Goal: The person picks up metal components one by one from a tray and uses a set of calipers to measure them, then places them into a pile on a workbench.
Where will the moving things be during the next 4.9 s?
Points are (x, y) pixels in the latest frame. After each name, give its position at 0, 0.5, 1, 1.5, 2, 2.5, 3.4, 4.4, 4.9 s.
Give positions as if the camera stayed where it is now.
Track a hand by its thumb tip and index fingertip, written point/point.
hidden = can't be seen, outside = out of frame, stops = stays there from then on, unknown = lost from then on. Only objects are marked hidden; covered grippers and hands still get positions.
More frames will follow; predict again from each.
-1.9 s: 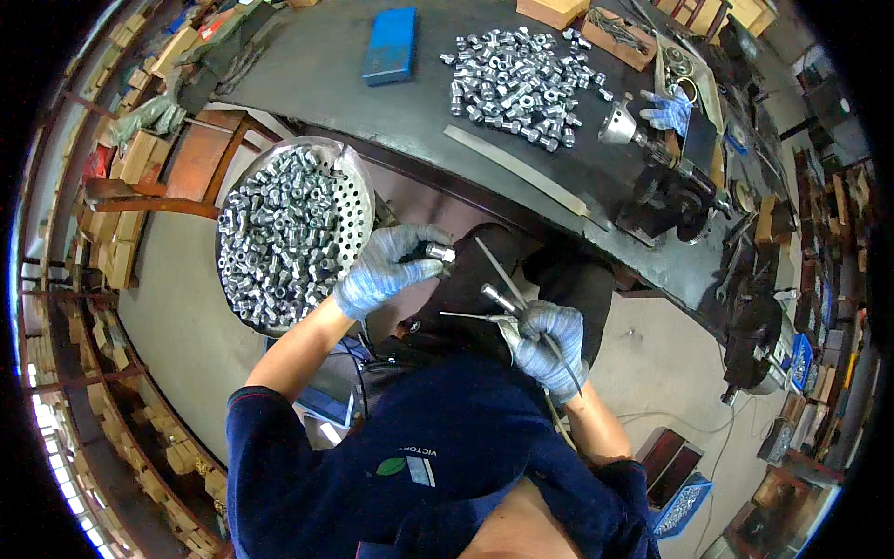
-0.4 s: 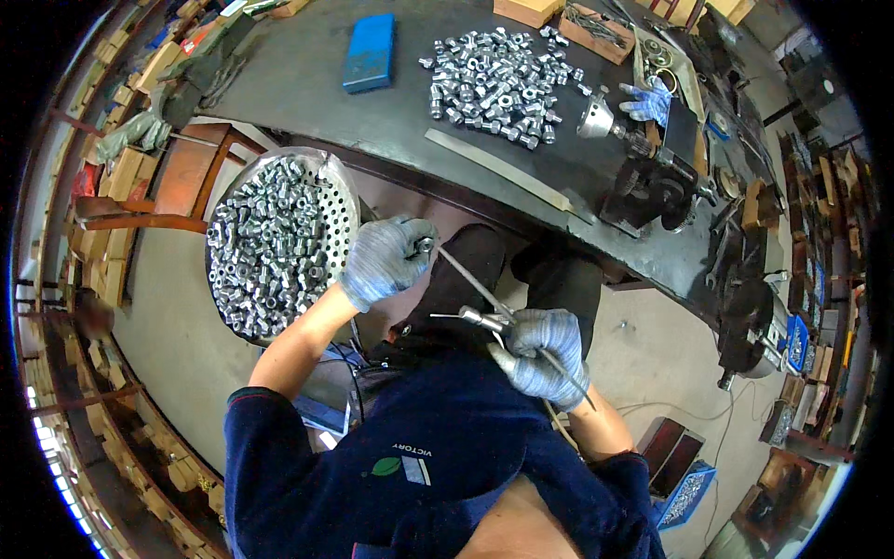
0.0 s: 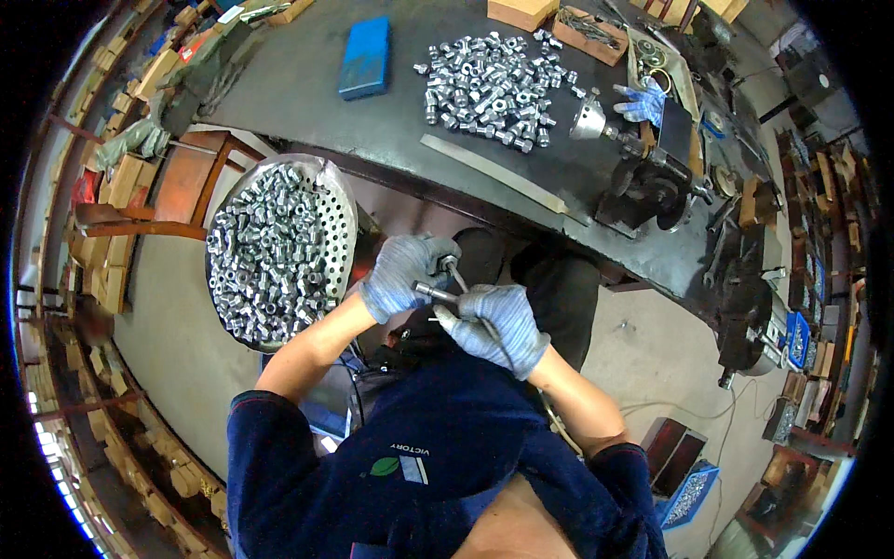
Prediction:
thin metal file and plug gauge: (471, 303) (506, 310) (505, 310) (507, 316) (496, 315) (500, 313) (520, 311) (502, 328) (493, 306)
silver metal fitting: (447, 263) (478, 81) hidden hidden hidden hidden hidden hidden hidden
silver metal fitting: hidden hidden hidden (330, 303) (357, 292) (435, 292) (428, 254) (429, 256) (440, 246)
left hand: (450, 268)/(454, 249) (488, 94)/(485, 79) (327, 248)/(331, 230) (326, 315)/(330, 297) (358, 291)/(360, 286) (423, 271)/(447, 291) (416, 252)/(437, 243) (435, 259)/(436, 241) (448, 255)/(447, 240)
right hand: (443, 319)/(474, 329) (483, 328)/(513, 342) (488, 327)/(513, 340) (491, 331)/(514, 342) (475, 337)/(504, 343) (471, 335)/(503, 343) (490, 327)/(514, 336) (470, 363)/(511, 364) (461, 320)/(493, 331)

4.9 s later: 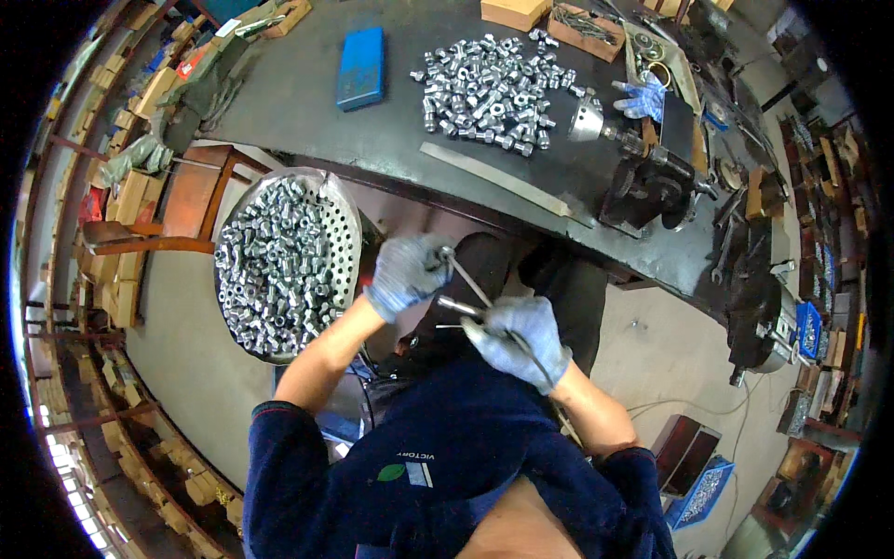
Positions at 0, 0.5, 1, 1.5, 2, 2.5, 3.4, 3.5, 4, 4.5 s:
thin metal file and plug gauge: (496, 313) (520, 323) (508, 327) (512, 331) (496, 315) (496, 317) (501, 334) (497, 337) (476, 307) (520, 317)
silver metal fitting: (443, 254) (459, 58) hidden hidden hidden hidden hidden hidden hidden hidden
silver metal fitting: hidden hidden hidden (338, 287) (430, 293) (434, 298) (417, 260) (419, 259) (455, 276) (479, 74)
left hand: (451, 263)/(449, 248) (470, 69)/(467, 49) (330, 310)/(329, 296) (339, 299)/(340, 284) (424, 306)/(435, 282) (435, 306)/(443, 292) (423, 265)/(424, 250) (424, 263)/(426, 249) (457, 284)/(457, 267) (487, 87)/(486, 74)
right hand: (464, 328)/(497, 338) (496, 339)/(526, 351) (490, 344)/(517, 354) (491, 348)/(519, 356) (465, 339)/(501, 344) (462, 337)/(494, 342) (476, 369)/(515, 370) (470, 371)/(508, 371) (447, 325)/(480, 333) (495, 332)/(520, 341)

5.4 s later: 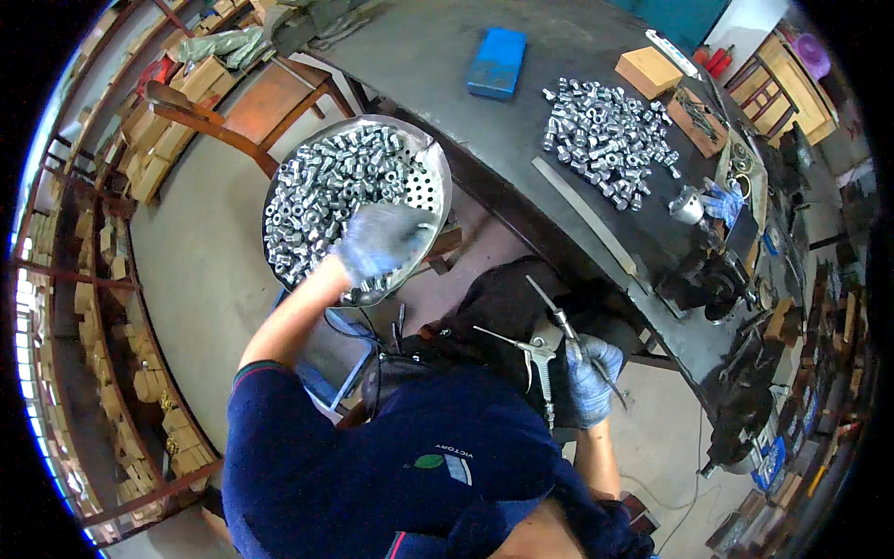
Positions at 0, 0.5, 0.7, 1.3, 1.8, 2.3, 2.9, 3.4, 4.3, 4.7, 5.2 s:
thin metal file and plug gauge: (571, 335) (566, 340) (567, 342) (566, 336) (561, 334) (578, 334) (556, 346) (559, 346) (583, 362) (571, 354) (574, 358)
silver metal fitting: hidden hidden (360, 229) (516, 285) (518, 300) (521, 278) (503, 272) (506, 242) (613, 102) hidden hidden
left hand: (432, 241)/(437, 232) (366, 244)/(358, 237) (373, 239)/(370, 224) (512, 292)/(516, 286) (530, 299)/(526, 302) (532, 296)/(534, 283) (510, 278)/(511, 269) (511, 252)/(510, 246) (624, 117)/(624, 104) (398, 202)/(409, 191) (381, 241)/(380, 229)
right hand: (565, 343)/(568, 362) (554, 348)/(562, 360) (553, 351)/(560, 365) (539, 347)/(561, 359) (525, 343)/(550, 357) (549, 344)/(569, 358) (524, 358)/(550, 374) (528, 361)/(549, 379) (557, 369)/(573, 388) (552, 362)/(568, 384) (553, 364)/(568, 382)

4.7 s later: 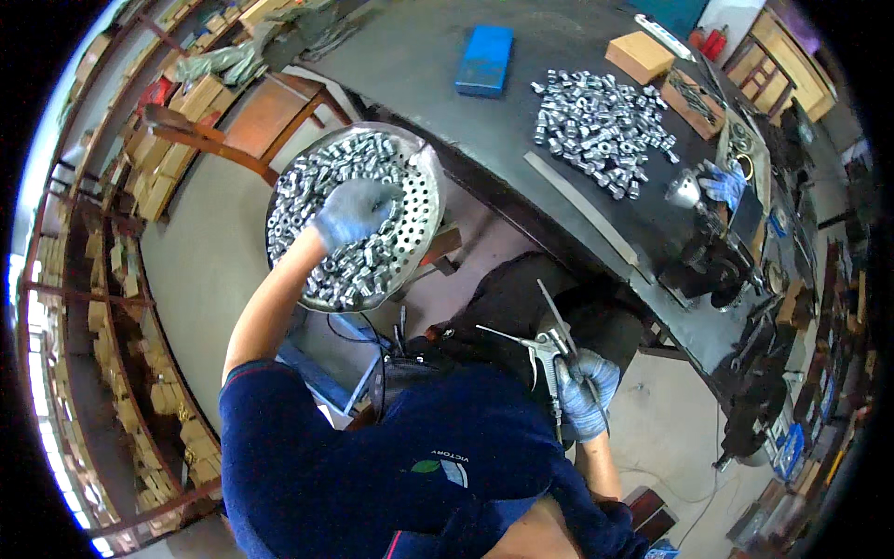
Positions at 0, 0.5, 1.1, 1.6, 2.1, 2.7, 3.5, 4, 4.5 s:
thin metal file and plug gauge: (573, 349) (576, 354) (563, 349) (556, 345) (558, 346) (552, 367) (577, 346) (564, 345) (574, 352)
silver metal fitting: hidden hidden (486, 307) (506, 310) (516, 310) (497, 291) hidden hidden hidden
left hand: (392, 208)/(402, 196) (380, 247)/(378, 235) (484, 284)/(501, 291) (510, 304)/(518, 304) (525, 323)/(529, 309) (501, 296)/(508, 283) (601, 114)/(598, 90) (389, 258)/(376, 249) (406, 235)/(392, 226)
right hand: (553, 358)/(571, 380) (555, 361)/(571, 378) (534, 365)/(564, 380) (524, 357)/(551, 371) (529, 357)/(552, 370) (518, 380)/(546, 393) (551, 355)/(572, 376) (545, 353)/(564, 373) (554, 359)/(569, 375)

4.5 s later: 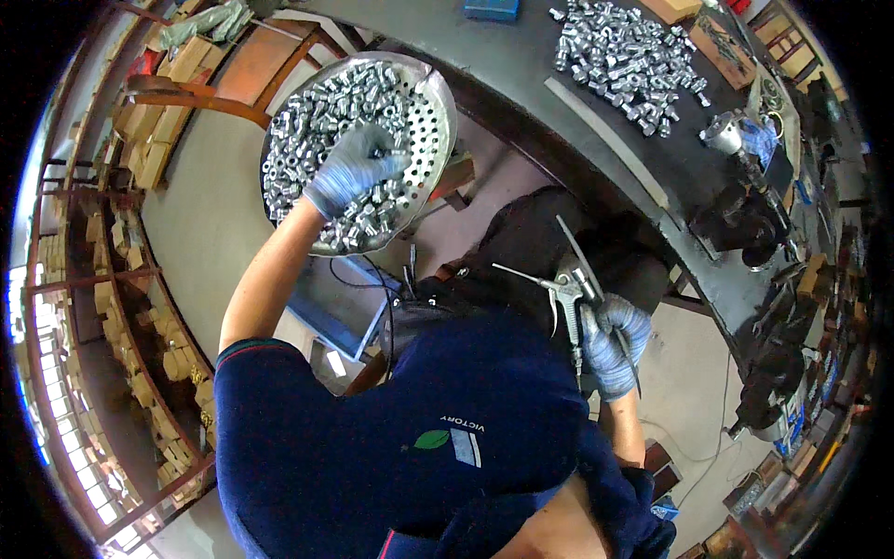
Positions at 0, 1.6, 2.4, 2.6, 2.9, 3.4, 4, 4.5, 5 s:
thin metal file and plug gauge: (601, 298) (604, 302) (601, 296) (631, 309) (616, 310) (593, 295) (590, 302) (582, 296) (575, 293)
silver metal fitting: (391, 154) (507, 202) (566, 203) (618, 125) hidden hidden hidden hidden hidden
left hand: (410, 166)/(394, 158) (514, 211)/(518, 198) (566, 209)/(571, 197) (618, 130)/(619, 118) (614, 56)/(615, 36) (398, 148)/(391, 138) (414, 146)/(403, 139) (517, 227)/(529, 254) (535, 259)/(541, 239)
right hand: (578, 305)/(594, 324) (572, 318)/(601, 335) (570, 298)/(593, 325) (597, 311)/(615, 340) (595, 313)/(605, 336) (567, 304)/(590, 323) (566, 308)/(586, 328) (549, 310)/(578, 327) (538, 304)/(565, 316)

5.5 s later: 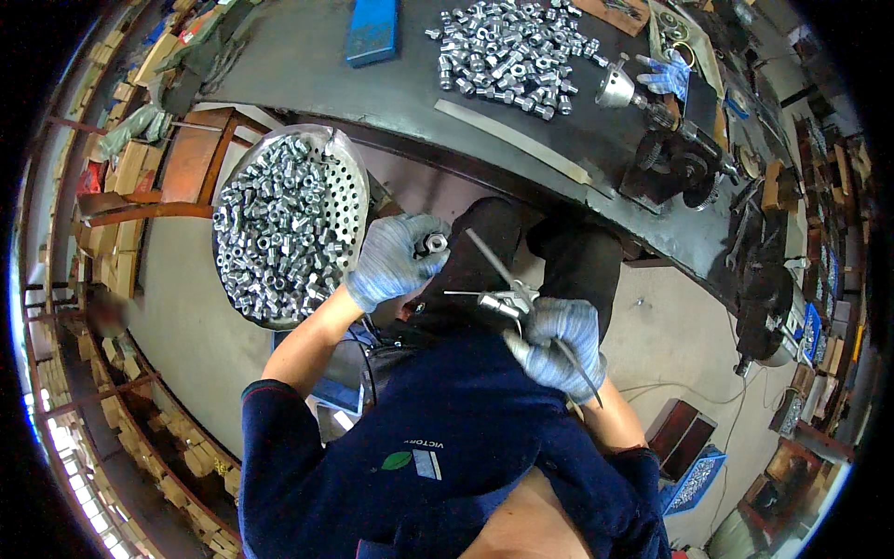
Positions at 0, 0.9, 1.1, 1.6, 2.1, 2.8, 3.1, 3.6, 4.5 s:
thin metal file and plug gauge: (531, 310) (521, 309) (529, 305) (537, 302) (525, 305) (511, 285) (515, 284) (527, 294) (531, 282)
silver metal fitting: (434, 243) (455, 189) (486, 105) hidden hidden hidden hidden hidden hidden
silver metal fitting: hidden hidden hidden hidden hidden (441, 262) (456, 255) (427, 220) (467, 126)
left hand: (444, 251)/(446, 233) (464, 198)/(460, 186) (495, 112)/(488, 101) (392, 138)/(396, 117) (340, 250)/(343, 239) (445, 277)/(455, 253) (461, 274)/(466, 245) (436, 225)/(438, 214) (474, 132)/(468, 125)
right hand: (499, 338)/(538, 344) (490, 336)/(523, 347) (499, 328)/(528, 341) (509, 325)/(534, 335) (499, 325)/(527, 336) (476, 306)/(510, 313) (482, 302)/(513, 309) (495, 320)/(533, 327) (494, 302)/(532, 319)

